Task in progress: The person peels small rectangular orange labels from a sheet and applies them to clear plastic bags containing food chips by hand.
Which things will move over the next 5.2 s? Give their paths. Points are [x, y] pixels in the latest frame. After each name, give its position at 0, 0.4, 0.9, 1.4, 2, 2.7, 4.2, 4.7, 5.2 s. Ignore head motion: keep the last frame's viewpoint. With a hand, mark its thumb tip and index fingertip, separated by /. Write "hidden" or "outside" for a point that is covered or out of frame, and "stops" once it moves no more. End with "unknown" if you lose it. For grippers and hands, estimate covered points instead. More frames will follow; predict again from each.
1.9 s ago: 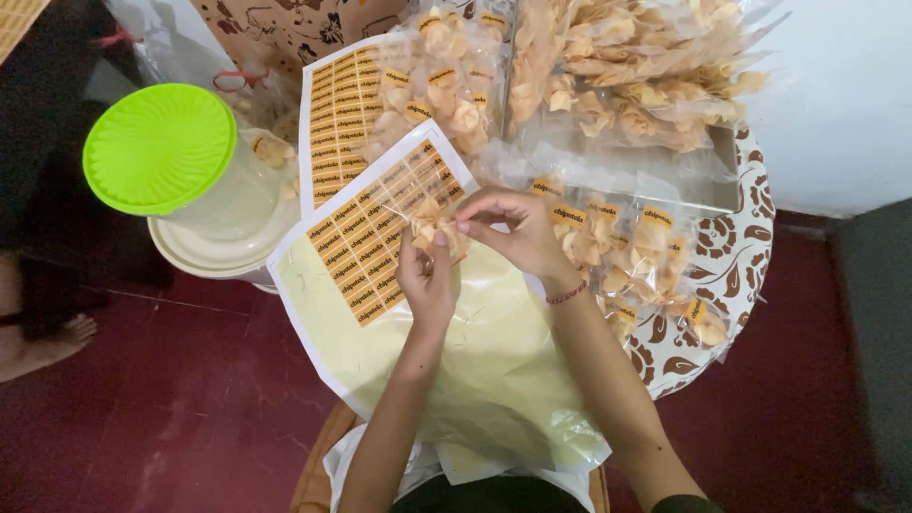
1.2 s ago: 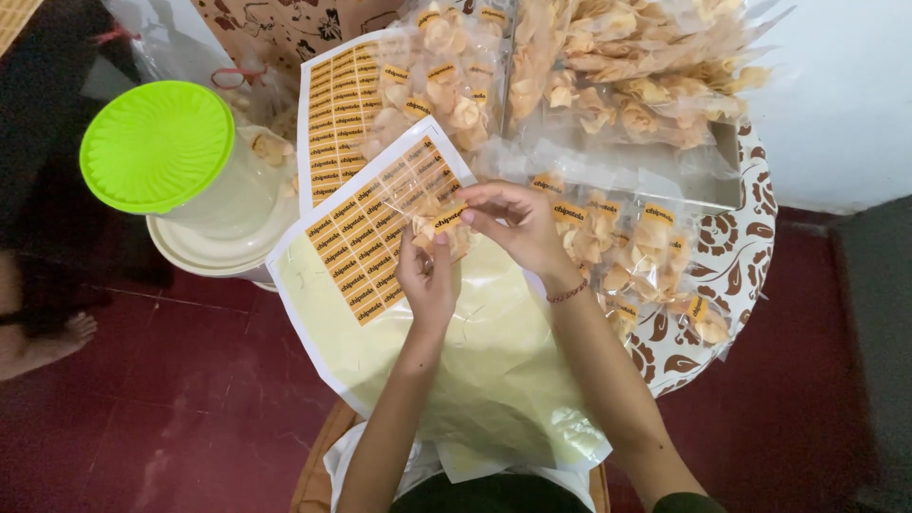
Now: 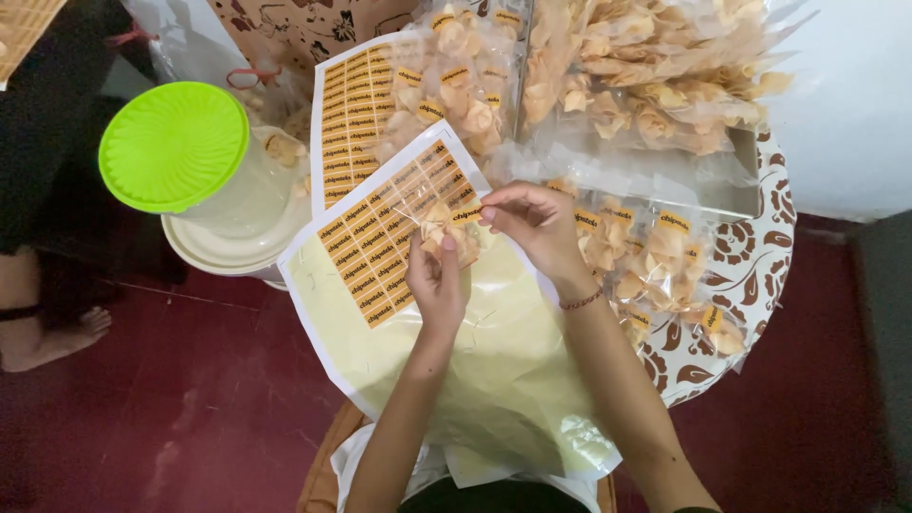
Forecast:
clear bag of chips: [443, 221] [441, 223] [448, 225] [446, 228] [449, 229] [450, 228] [453, 239] [457, 239] [465, 225]
small orange label: [467, 215] [461, 226] [452, 232] [449, 236] [448, 237] [450, 233] [452, 238] [452, 237] [461, 220]
left hand: [447, 242]/[441, 221] [451, 245]/[444, 221] [454, 247]/[437, 215] [460, 249]/[446, 224] [442, 252]/[445, 223] [429, 246]/[440, 223] [429, 244]/[453, 245] [428, 249]/[452, 259] [429, 248]/[445, 228]
right hand: [482, 214]/[484, 202] [476, 226]/[475, 205] [465, 230]/[464, 214] [459, 236]/[456, 220] [459, 236]/[456, 219] [462, 223]/[452, 215] [459, 233]/[461, 224] [461, 225]/[459, 227] [479, 201]/[475, 197]

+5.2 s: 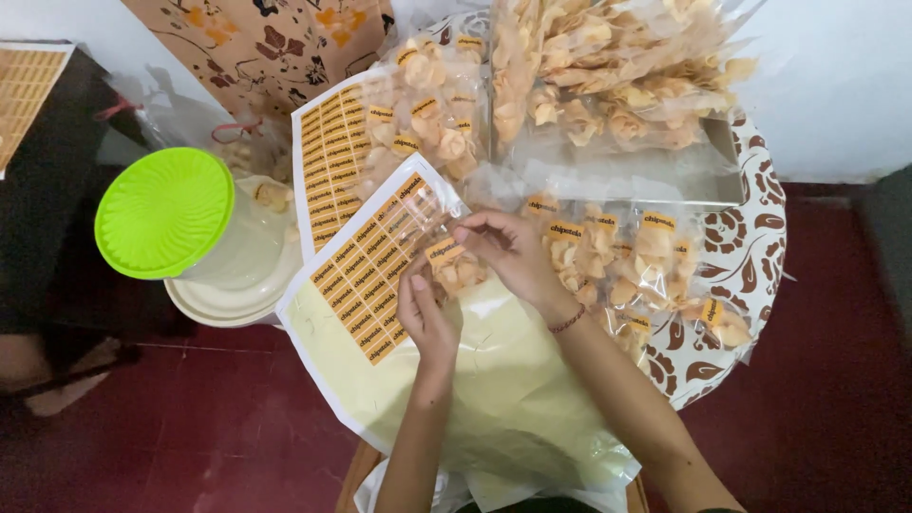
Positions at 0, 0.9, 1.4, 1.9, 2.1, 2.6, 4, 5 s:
clear bag of chips: [446, 254] [456, 243] [510, 209] [587, 170] [556, 180] [519, 205] [514, 212] [514, 212]
small orange label: [442, 249] [447, 234] [495, 196] [573, 158] [540, 170] hidden [511, 188] [511, 188]
clear bag of chips: hidden hidden hidden hidden hidden hidden [508, 89] [424, 239]
left hand: [415, 281]/[429, 258] [443, 273]/[437, 254] [456, 268]/[454, 245] [454, 269]/[462, 251] [453, 268]/[463, 250] [453, 271]/[463, 251] [470, 273]/[482, 263] [397, 290]/[382, 255]
right hand: [454, 230]/[451, 226] [459, 224]/[455, 208] [517, 185]/[510, 176] [598, 161]/[593, 144] [564, 164]/[559, 151] [517, 201]/[523, 170] [493, 158]/[506, 119] [452, 215]/[435, 199]

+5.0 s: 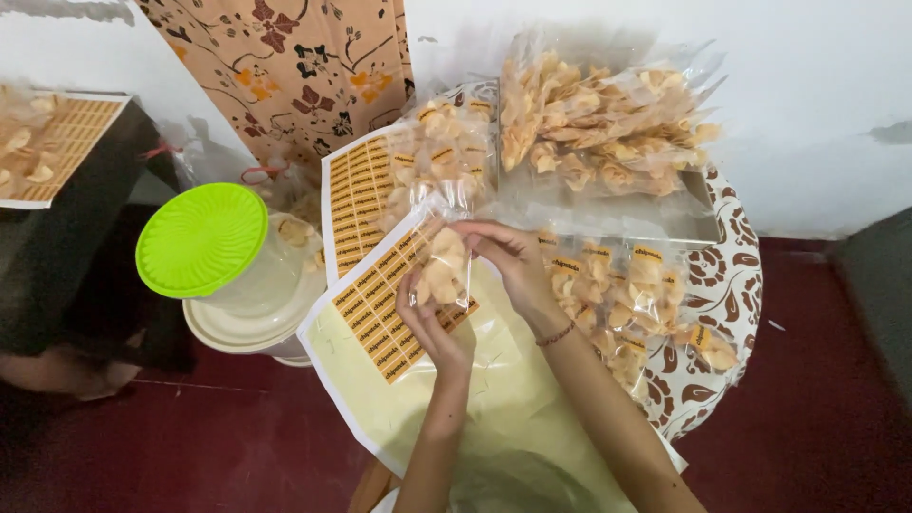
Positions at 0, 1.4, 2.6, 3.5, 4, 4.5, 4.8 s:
clear bag of chips: [443, 259] [407, 267] [458, 228] stops
left hand: [419, 303]/[405, 274] [420, 301]/[416, 301] [463, 249]/[467, 250] [481, 247]/[474, 250] stops
right hand: [471, 237]/[456, 222] [468, 250]/[469, 219] [478, 235]/[480, 217] [488, 239]/[490, 212] stops

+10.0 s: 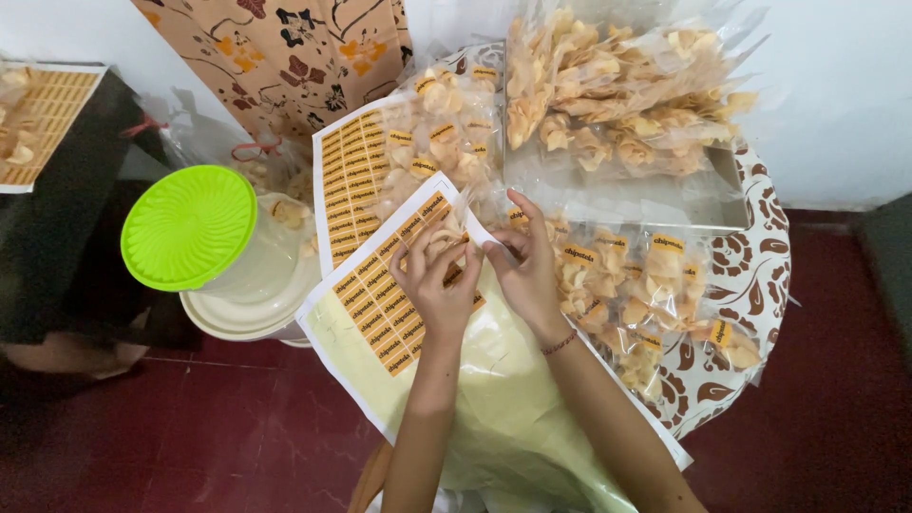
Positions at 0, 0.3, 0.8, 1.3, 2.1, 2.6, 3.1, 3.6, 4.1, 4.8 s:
clear bag of chips: [450, 228] [446, 229] [444, 231] [440, 233] [432, 235] [433, 236] [435, 236] [435, 235] [417, 229] [426, 221]
small orange label: [465, 239] [463, 241] [461, 244] [458, 247] [454, 246] [454, 249] [454, 249] [456, 244] [466, 236] [507, 207]
left hand: [472, 243]/[467, 249] [467, 244]/[464, 250] [460, 249]/[460, 254] [459, 250]/[459, 256] [455, 249]/[454, 252] [456, 257]/[456, 261] [460, 256]/[459, 259] [461, 252]/[459, 252] [445, 253]/[448, 247] [450, 250]/[452, 241]
right hand: [486, 243]/[509, 189] [487, 244]/[510, 190] [488, 242]/[511, 190] [487, 242]/[510, 190] [472, 260]/[467, 223] [461, 266]/[451, 248] [462, 267]/[452, 248] [464, 264]/[457, 240] [472, 253]/[474, 226] [507, 237]/[529, 203]

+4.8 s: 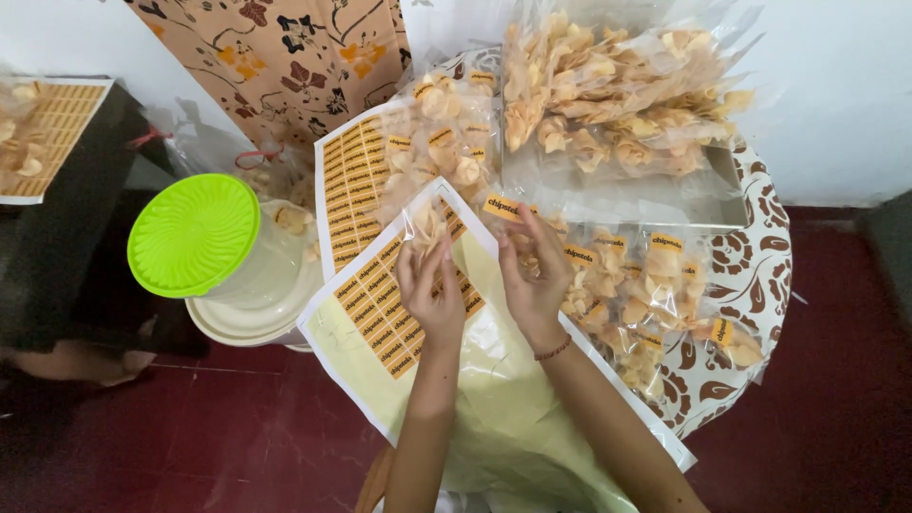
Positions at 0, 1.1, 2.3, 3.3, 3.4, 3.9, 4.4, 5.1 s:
clear bag of chips: [425, 224] [455, 227] [420, 232] [455, 255] [463, 260] [471, 263] stops
small orange label: [503, 208] [491, 230] [477, 251] [476, 250] [476, 249] [475, 244] stops
left hand: [448, 251]/[450, 243] [465, 261]/[466, 273] [425, 251]/[408, 240] [443, 244]/[445, 229] [452, 250]/[455, 230] [468, 256]/[472, 229] [466, 253]/[469, 229] [447, 252]/[463, 230]
right hand: [505, 237]/[525, 203] [509, 235]/[513, 222] [497, 247]/[505, 220] [492, 248]/[503, 225] stops

